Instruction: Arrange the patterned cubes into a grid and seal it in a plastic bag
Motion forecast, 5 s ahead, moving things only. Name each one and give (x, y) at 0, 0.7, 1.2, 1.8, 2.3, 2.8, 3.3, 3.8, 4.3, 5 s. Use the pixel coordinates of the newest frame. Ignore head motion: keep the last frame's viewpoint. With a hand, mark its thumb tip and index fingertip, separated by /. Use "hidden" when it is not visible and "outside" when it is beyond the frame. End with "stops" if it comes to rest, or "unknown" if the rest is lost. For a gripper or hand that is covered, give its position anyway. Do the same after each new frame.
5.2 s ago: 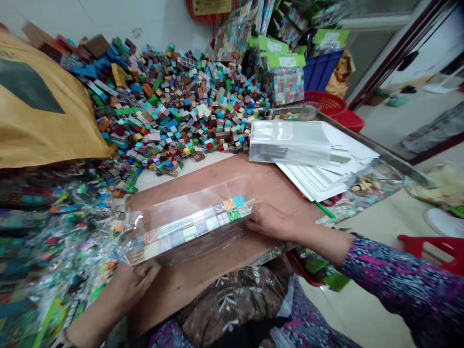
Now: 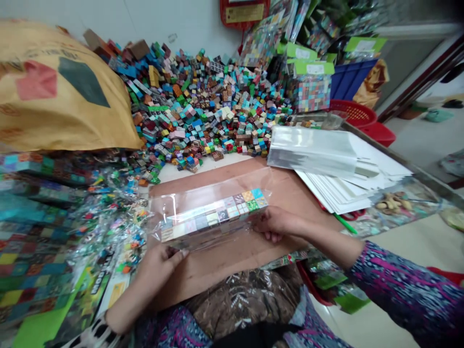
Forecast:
clear plastic bag with patterned cube grid: (212, 217) (215, 217) (214, 212) (214, 209) (215, 210) (217, 209) (219, 210) (218, 207) (215, 205) (215, 203)
right hand: (256, 230)/(252, 230) (242, 229)/(239, 219) (242, 228)/(239, 203) (235, 213)/(237, 200) (209, 248)/(202, 226) (193, 237)/(181, 228) (191, 236)/(183, 225) (196, 236)/(178, 227) (196, 234)/(179, 224) (196, 232)/(179, 223)

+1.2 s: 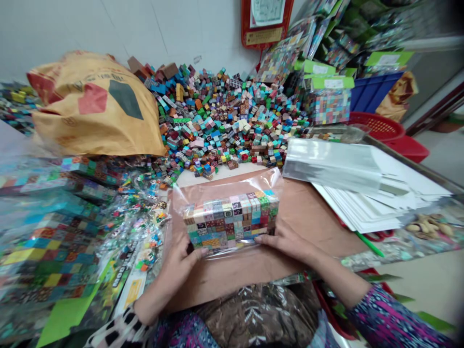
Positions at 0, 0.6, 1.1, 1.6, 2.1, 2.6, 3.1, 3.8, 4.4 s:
left hand: (205, 246)/(206, 235) (206, 225)/(207, 225) (200, 248)/(199, 245) (195, 257)/(195, 270) (197, 255)/(196, 261) (200, 260)/(198, 268) (206, 259)/(207, 266) (206, 260)/(207, 270) (191, 256)/(189, 272)
right hand: (257, 237)/(254, 212) (250, 222)/(251, 209) (224, 254)/(218, 231) (208, 241)/(197, 231) (206, 240)/(199, 228) (211, 241)/(194, 230) (211, 239)/(195, 227) (210, 237)/(195, 226) (247, 230)/(240, 220)

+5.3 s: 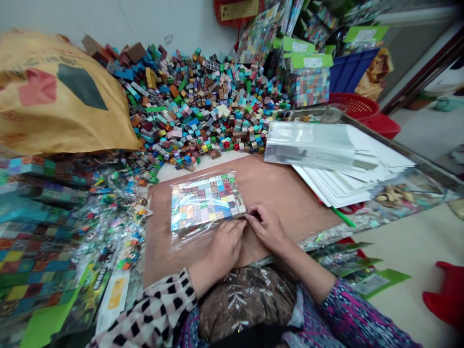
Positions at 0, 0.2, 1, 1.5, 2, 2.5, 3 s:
clear plastic bag with patterned cube grid: (206, 203) (206, 202) (205, 201) (206, 198) (205, 196) stops
left hand: (238, 234)/(249, 223) (238, 228)/(248, 217) (236, 226)/(247, 213) (236, 226)/(244, 212) (234, 221)/(246, 209) (237, 212)/(245, 209) (237, 210)/(243, 208)
right hand: (248, 214)/(247, 216) (251, 213)/(246, 215) (245, 218)/(245, 221) (244, 222)/(244, 224) (241, 215)/(242, 220) stops

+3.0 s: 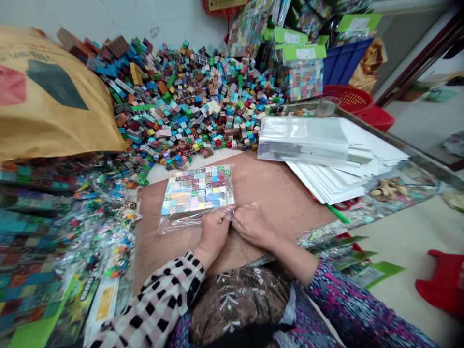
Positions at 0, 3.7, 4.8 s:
clear plastic bag with patterned cube grid: (197, 195) (208, 198) (206, 199)
left hand: (229, 211)/(236, 209) (176, 235)/(179, 248) (178, 232)/(186, 237)

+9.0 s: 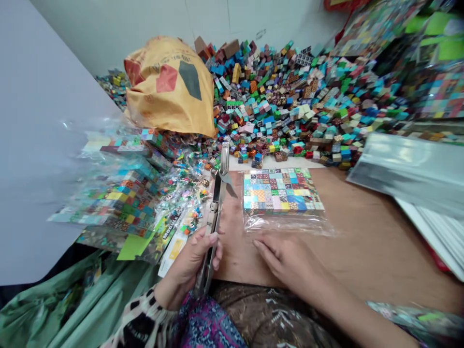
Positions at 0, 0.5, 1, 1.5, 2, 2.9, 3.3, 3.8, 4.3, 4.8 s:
silver metal plier stapler: (214, 217) (235, 222) (233, 233) (228, 233) (226, 234) (233, 231) (241, 229) (242, 227) (243, 228) (237, 222)
left hand: (219, 234)/(220, 234) (223, 240)/(236, 250) (228, 234)/(236, 255) (225, 223)/(238, 231) (225, 219)/(241, 228) (234, 209)/(244, 219) (247, 211)/(246, 217) (250, 224)/(247, 221) (251, 228)/(242, 222) (250, 231)/(241, 222)
right hand: (256, 242)/(251, 251) (255, 175)/(243, 179) (244, 174)/(242, 181) (230, 173)/(228, 182) (218, 187)/(220, 183) (254, 252)/(250, 242) (259, 275)/(263, 281) (268, 275)/(272, 285) (267, 276)/(275, 290) (261, 277)/(270, 297)

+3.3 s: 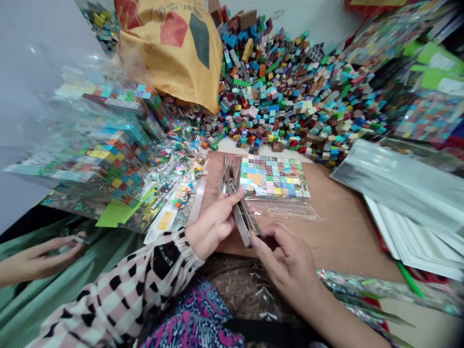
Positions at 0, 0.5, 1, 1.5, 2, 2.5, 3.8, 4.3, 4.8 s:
silver metal plier stapler: (239, 203) (238, 202) (238, 204) (232, 198) (241, 192) (251, 205) (221, 231) (233, 215) (238, 201)
left hand: (244, 188)/(243, 194) (244, 202)/(242, 198) (244, 205)/(236, 199) (244, 207)/(235, 199) (243, 209)/(245, 198) (235, 220)/(250, 215) unknown
right hand: (254, 240)/(256, 247) (262, 242)/(260, 252) (259, 243)/(261, 257) (251, 245)/(254, 263) (295, 138)/(279, 150) (297, 128)/(282, 136) (225, 213)/(212, 207) (226, 248)/(211, 243) (253, 234)/(246, 218)

